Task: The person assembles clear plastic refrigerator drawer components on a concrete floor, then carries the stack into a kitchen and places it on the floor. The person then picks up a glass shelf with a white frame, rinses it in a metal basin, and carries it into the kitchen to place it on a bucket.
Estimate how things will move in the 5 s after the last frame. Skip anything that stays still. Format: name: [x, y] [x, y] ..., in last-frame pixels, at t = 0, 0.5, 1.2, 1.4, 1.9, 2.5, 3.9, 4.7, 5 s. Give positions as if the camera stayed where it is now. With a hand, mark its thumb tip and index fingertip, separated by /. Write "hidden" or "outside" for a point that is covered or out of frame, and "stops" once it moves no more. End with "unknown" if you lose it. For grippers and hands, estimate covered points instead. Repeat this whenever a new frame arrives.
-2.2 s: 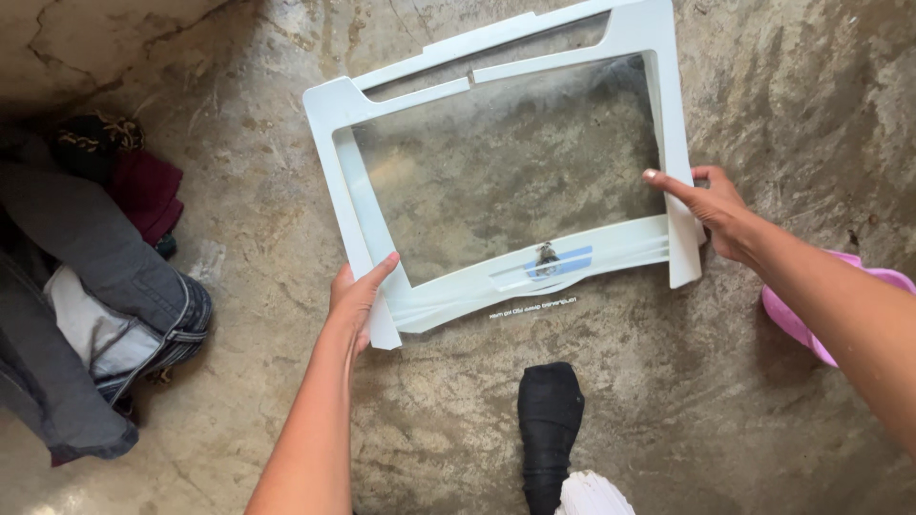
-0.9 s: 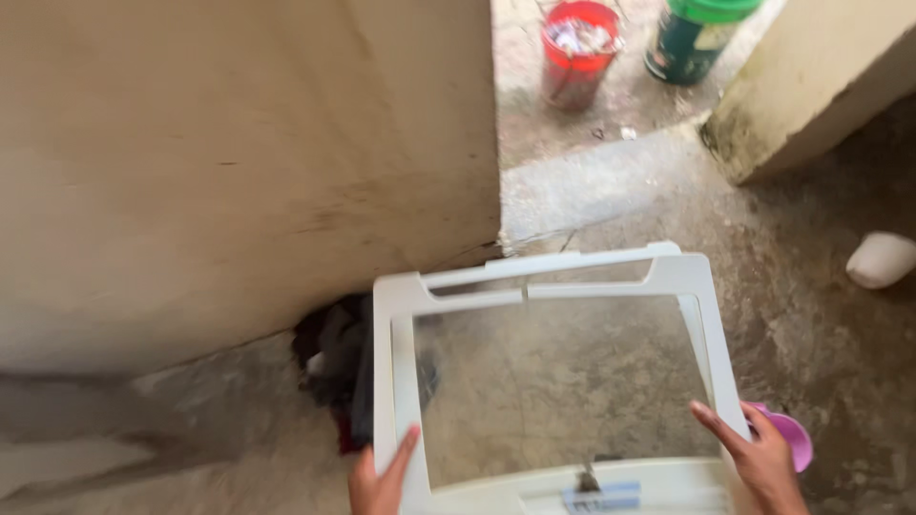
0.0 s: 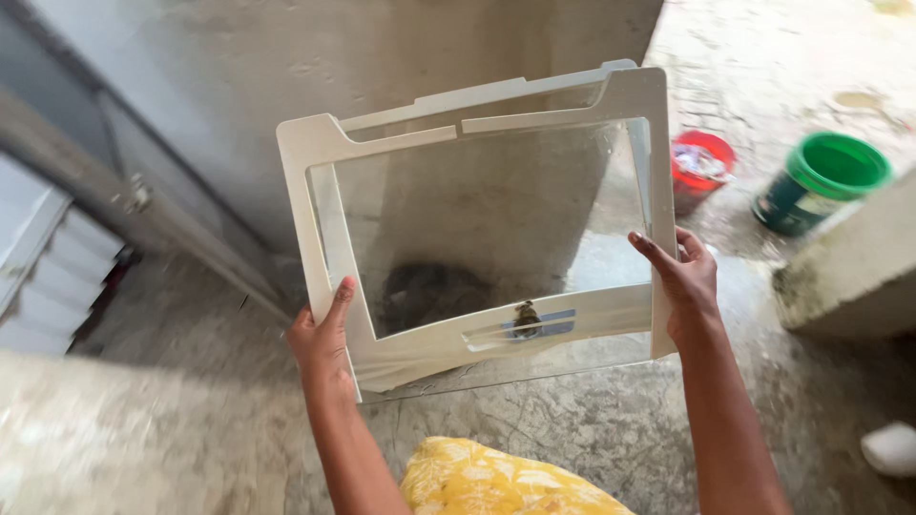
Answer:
white-framed glass shelves: [484, 229] [282, 326] outside outside outside outside outside outside outside
left hand: [350, 277]/[343, 282] [135, 471]/[138, 479] outside outside outside outside outside outside outside
right hand: [636, 238]/[652, 233] [426, 256]/[444, 238] [111, 348]/[151, 323] [42, 361]/[83, 334] outside outside outside outside outside

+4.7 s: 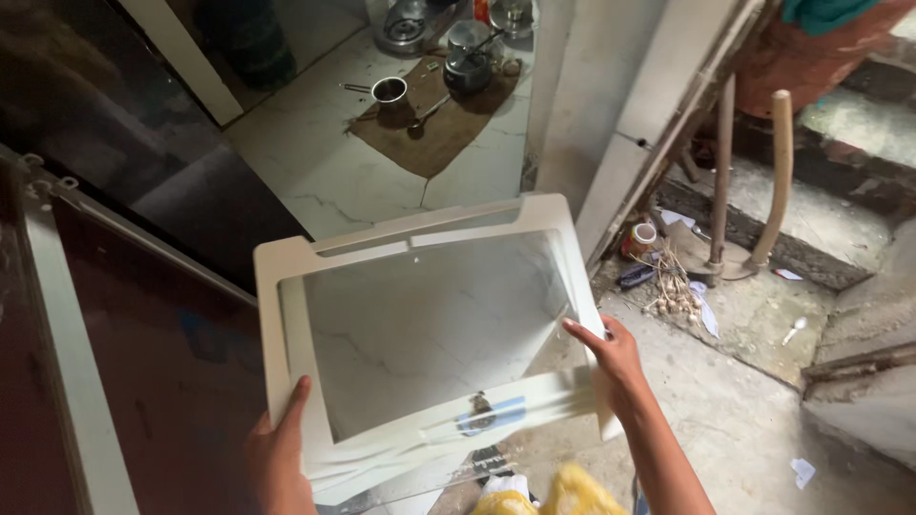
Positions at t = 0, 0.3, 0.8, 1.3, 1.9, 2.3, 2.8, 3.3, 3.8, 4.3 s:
white-framed glass shelves: [434, 340] [388, 266] [365, 119] outside outside outside outside outside outside outside
left hand: [303, 379]/[297, 395] [271, 313]/[266, 324] [271, 166]/[263, 187] [261, 37]/[259, 57] outside outside outside outside outside outside
right hand: [569, 326]/[585, 323] [503, 226]/[521, 227] [454, 60]/[471, 72] outside outside outside outside outside outside outside

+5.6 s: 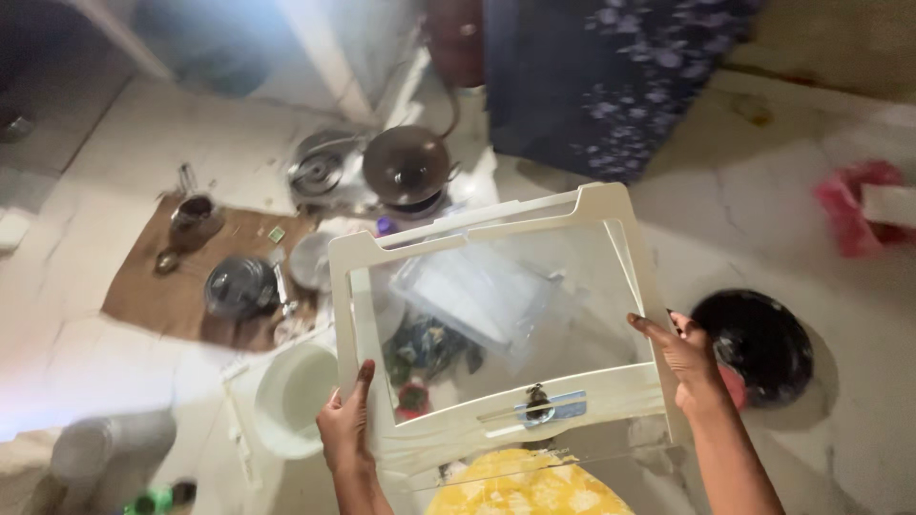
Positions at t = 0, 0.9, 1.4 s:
white-framed glass shelves: [501, 329] outside [500, 512]
left hand: [370, 363]/[363, 383] outside outside
right hand: [634, 321]/[645, 316] [581, 474]/[591, 449] [546, 440]/[561, 421]

